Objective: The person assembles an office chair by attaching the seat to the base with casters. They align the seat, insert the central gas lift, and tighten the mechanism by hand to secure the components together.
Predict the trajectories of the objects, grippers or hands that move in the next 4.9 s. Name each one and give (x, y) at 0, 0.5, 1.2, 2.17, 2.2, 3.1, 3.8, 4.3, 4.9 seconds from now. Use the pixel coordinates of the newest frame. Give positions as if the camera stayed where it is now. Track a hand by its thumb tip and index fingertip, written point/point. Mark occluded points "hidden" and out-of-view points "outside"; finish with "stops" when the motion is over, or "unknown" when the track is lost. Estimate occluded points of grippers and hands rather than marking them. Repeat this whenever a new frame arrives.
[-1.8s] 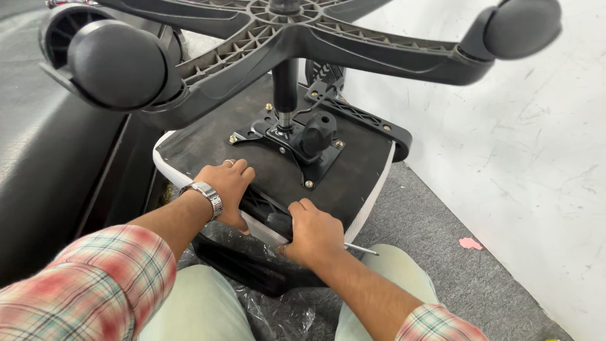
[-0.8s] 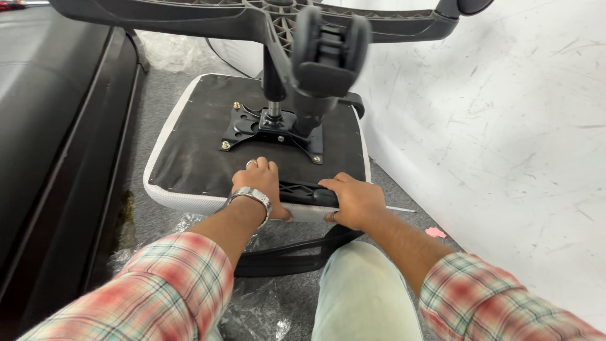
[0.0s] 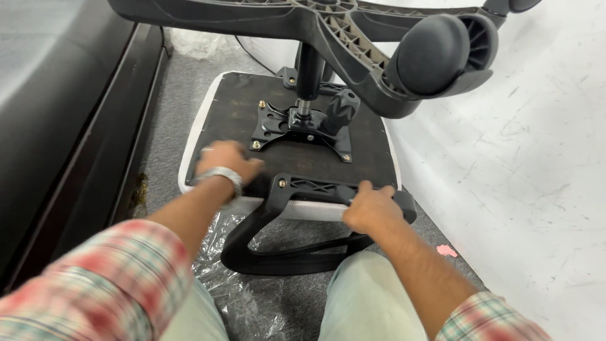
office chair with black wheeled base: (303, 108) (301, 111) (302, 112) (292, 108) (291, 108) (291, 108) (296, 106) (298, 98) (299, 90)
black-handled screwdriver: (355, 197) (286, 180) (274, 196) (313, 202) (315, 202) (314, 218) (313, 214) (344, 196) (370, 180)
left hand: (260, 165)/(242, 155) (209, 156)/(205, 177) (207, 147)/(199, 168) (202, 159)/(186, 182) (201, 159)/(187, 183) (204, 161)/(208, 179) (221, 155)/(195, 175) (236, 157)/(212, 181) (226, 143)/(222, 159)
right hand: (347, 213)/(367, 187) (268, 189)/(288, 173) (261, 201)/(282, 173) (286, 192)/(335, 193) (286, 190)/(330, 195) (277, 210)/(312, 211) (287, 208)/(334, 199) (317, 195)/(335, 185) (343, 184)/(353, 182)

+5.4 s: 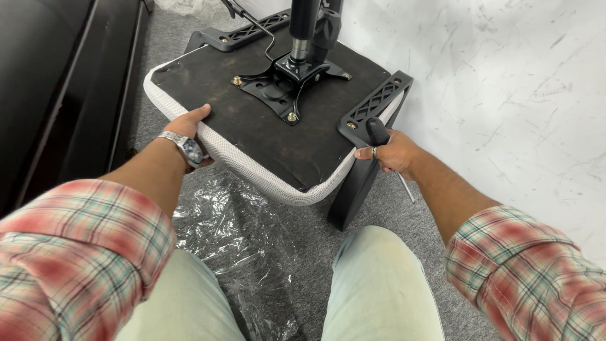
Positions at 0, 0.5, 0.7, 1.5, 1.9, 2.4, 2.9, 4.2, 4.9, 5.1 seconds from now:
office chair with black wheeled base: (299, 50) (298, 58) (288, 77) (276, 78) (276, 74) (276, 78) (277, 77) (262, 67) (270, 63) (270, 63)
black-handled screwdriver: (383, 147) (392, 148) (394, 148) (394, 151) (395, 145) (375, 140) (330, 88) (367, 61) (306, 84) (303, 80)
left hand: (207, 105)/(206, 123) (214, 127)/(213, 145) (213, 147)/(211, 163) (214, 176)/(213, 193) (214, 170)/(213, 184) (204, 142)/(130, 159) outside outside (281, 99)/(280, 74) (300, 102)/(294, 90)
right hand: (356, 154)/(365, 150) (364, 159)/(371, 153) (365, 162)/(373, 158) (366, 155)/(376, 155) (366, 150)/(380, 151) (358, 145)/(375, 146) (299, 83)/(322, 120) outside/(356, 59) (298, 77)/(304, 66) (302, 75)/(307, 41)

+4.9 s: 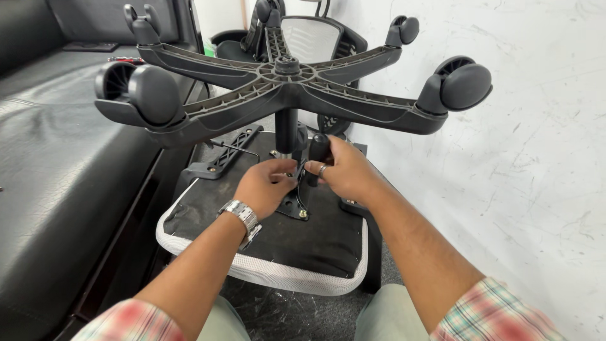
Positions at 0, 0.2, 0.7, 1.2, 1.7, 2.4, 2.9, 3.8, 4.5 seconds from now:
left hand: (295, 179)/(295, 160) (311, 180)/(307, 170) (317, 179)/(309, 174) (312, 181)/(309, 179) (312, 177)/(310, 174) (315, 177)/(306, 176) (316, 178)/(307, 176) (317, 178)/(313, 175) (316, 176)/(312, 171)
right hand: (307, 165)/(312, 155) (310, 163)/(313, 138) (304, 165)/(315, 140) (299, 166)/(315, 142) (304, 158)/(302, 130) (296, 159)/(310, 137) (301, 151)/(309, 136) (294, 145)/(313, 141) (295, 144)/(310, 135)

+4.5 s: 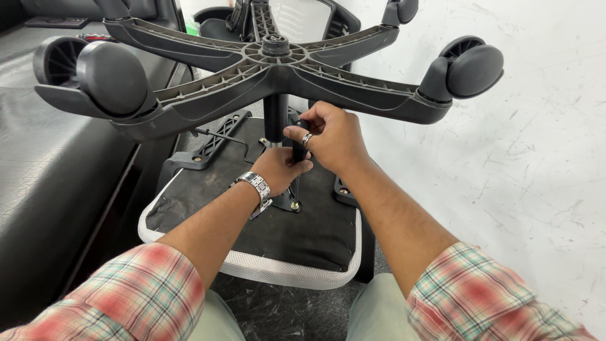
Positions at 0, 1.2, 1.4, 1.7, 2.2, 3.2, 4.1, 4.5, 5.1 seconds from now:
right hand: (288, 132)/(304, 122) (291, 131)/(297, 117) (288, 133)/(308, 127) (296, 130)/(290, 117) (287, 132)/(299, 121) (293, 132)/(290, 113) (288, 135)/(300, 120) (293, 133)/(292, 117) (296, 131)/(293, 116)

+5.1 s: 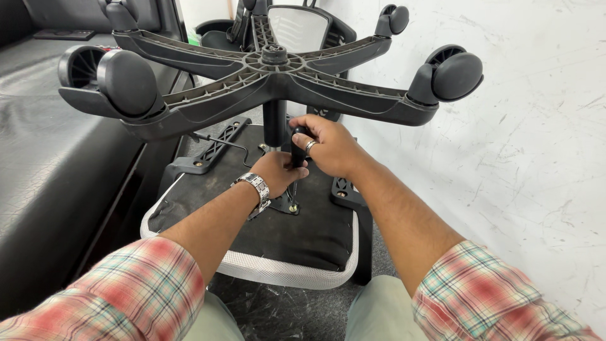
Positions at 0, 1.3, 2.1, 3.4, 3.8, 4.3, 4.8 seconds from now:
right hand: (293, 137)/(290, 123) (292, 139)/(293, 121) (293, 140)/(293, 122) (290, 142)/(291, 125) (280, 142)/(298, 132) (288, 138)/(298, 123) (294, 138)/(293, 124)

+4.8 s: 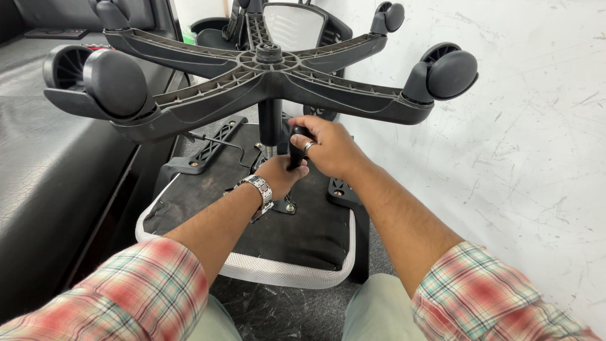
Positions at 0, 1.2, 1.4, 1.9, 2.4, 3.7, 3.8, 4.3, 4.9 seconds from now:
left hand: (307, 169)/(304, 166) (305, 167)/(302, 167) (307, 167)/(302, 166) (308, 168)/(299, 179) (310, 165)/(304, 166) stops
right hand: (293, 138)/(291, 123) (292, 138)/(288, 123) (289, 138)/(291, 124) (288, 131)/(291, 120) (286, 141)/(300, 131) (287, 142)/(305, 136) (288, 141)/(303, 134) (282, 147)/(301, 139) (289, 144)/(296, 130)

